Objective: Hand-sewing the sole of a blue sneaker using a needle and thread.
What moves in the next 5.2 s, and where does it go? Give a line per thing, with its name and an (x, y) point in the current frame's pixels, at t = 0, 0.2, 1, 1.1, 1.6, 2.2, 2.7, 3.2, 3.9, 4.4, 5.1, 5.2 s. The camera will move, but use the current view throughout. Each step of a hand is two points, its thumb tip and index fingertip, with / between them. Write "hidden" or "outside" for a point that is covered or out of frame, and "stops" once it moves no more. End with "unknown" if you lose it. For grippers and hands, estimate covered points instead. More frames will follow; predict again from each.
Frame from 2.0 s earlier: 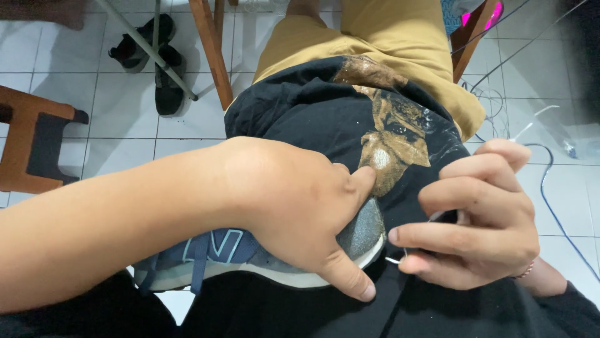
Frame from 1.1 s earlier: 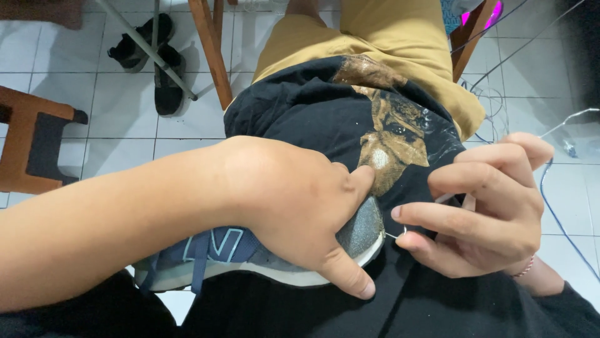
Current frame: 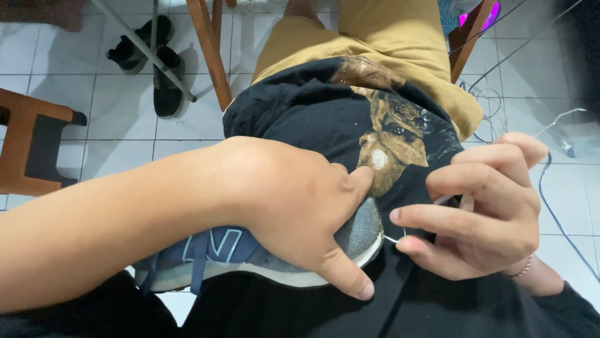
blue sneaker: (255, 247) (255, 249) (316, 139) (301, 137) (316, 132) (309, 133) (299, 135) (294, 132) (294, 138) (294, 202) (264, 223) (264, 222)
needle with white thread: (393, 240) (401, 212) (437, 139) (439, 141) (444, 125) hidden hidden (482, 198) (428, 135) (413, 172) (418, 159) (393, 155)
left hand: (375, 299)/(355, 185) (376, 301)/(354, 187) (408, 167)/(392, 67) (413, 181)/(404, 81) (458, 146)/(448, 131) (439, 117)/(447, 105) (435, 104)/(448, 78) (439, 120)/(437, 91) (424, 132)/(422, 73) (364, 194)/(360, 144) (372, 204)/(376, 170) (376, 199)/(381, 168)
right hand: (406, 245)/(395, 212) (411, 219)/(405, 187) (453, 152)/(458, 136) (457, 155)/(448, 145) (465, 137)/(443, 113) (417, 150)/(437, 106) (408, 157)/(437, 96) (444, 187)/(438, 178) (408, 147)/(414, 129) (387, 177)/(383, 156) (435, 150)/(407, 148) (422, 150)/(392, 145)

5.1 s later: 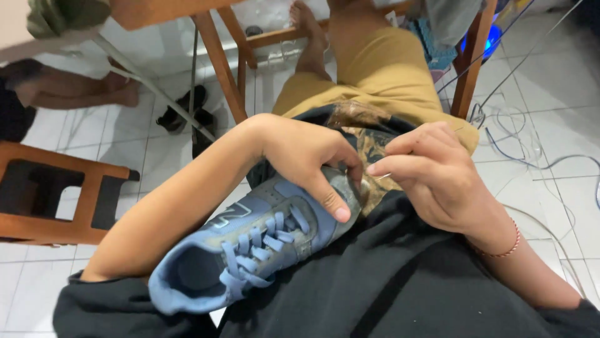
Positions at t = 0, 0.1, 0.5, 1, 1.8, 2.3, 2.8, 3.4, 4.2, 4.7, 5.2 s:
blue sneaker: (258, 240) (257, 239) (249, 238) (255, 250) (253, 253) (252, 251) (253, 251) (251, 252) (249, 249) (249, 228) (248, 225)
needle with white thread: (382, 177) (362, 176) (358, 173) (366, 177) (360, 176) (360, 177) (359, 177) (361, 178) (363, 184) (356, 179) (349, 169)
left hand: (345, 218)/(357, 190) (345, 213)/(360, 188) (352, 205)/(354, 185) (362, 210)/(352, 187) (358, 208)/(349, 178) (358, 208)/(346, 183) (359, 208)/(347, 181) (358, 207)/(350, 178) (353, 204)/(352, 185) (334, 183)/(350, 192) (325, 172)/(344, 186)
right hand: (395, 169)/(373, 168) (385, 169)/(361, 167) (381, 170)/(363, 168) (382, 177)/(369, 175) (379, 166)/(363, 172) (384, 168)/(364, 179) (380, 168)/(362, 178) (389, 164)/(363, 178) (384, 180)/(364, 182) (374, 172)/(359, 176) (363, 164)/(354, 167)

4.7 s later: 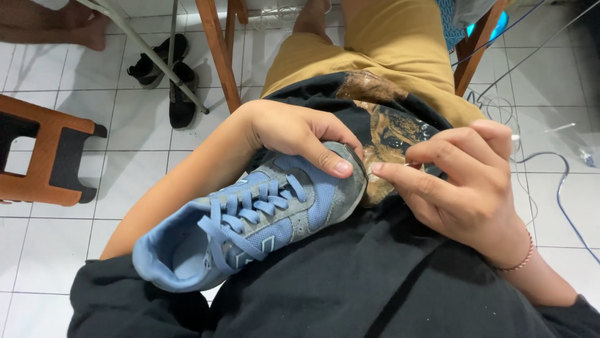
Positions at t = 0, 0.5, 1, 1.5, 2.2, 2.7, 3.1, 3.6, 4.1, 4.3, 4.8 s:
needle with white thread: (372, 171) (364, 159) stops
left hand: (348, 173)/(361, 184) (338, 161)/(354, 176) (337, 158)/(348, 174) (336, 157)/(356, 173) stops
right hand: (393, 165)/(376, 168) (380, 155)/(371, 158) (379, 154)/(372, 159) (377, 151)/(366, 156) stops

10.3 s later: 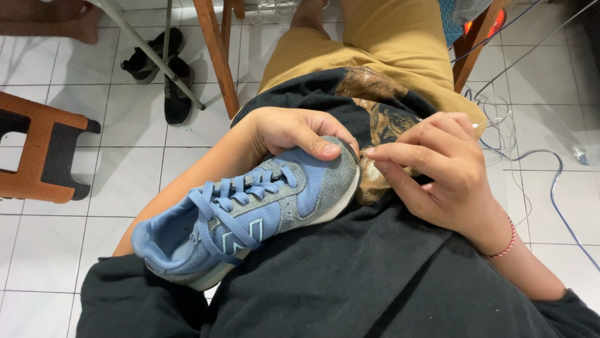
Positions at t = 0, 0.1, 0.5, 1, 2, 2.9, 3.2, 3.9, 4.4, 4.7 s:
needle with white thread: (365, 156) (364, 156) (363, 156) (368, 155) (363, 161) (368, 164) (366, 163) (366, 170) (366, 162) (366, 163)
right hand: (376, 153)/(371, 153) (376, 153)/(371, 153) (376, 155)/(369, 153) (380, 152)/(375, 151) (383, 173)/(363, 158) (376, 164)/(372, 158) (375, 166)/(370, 158) (371, 169)/(368, 162) (373, 163)/(370, 157) (373, 163)/(370, 157)

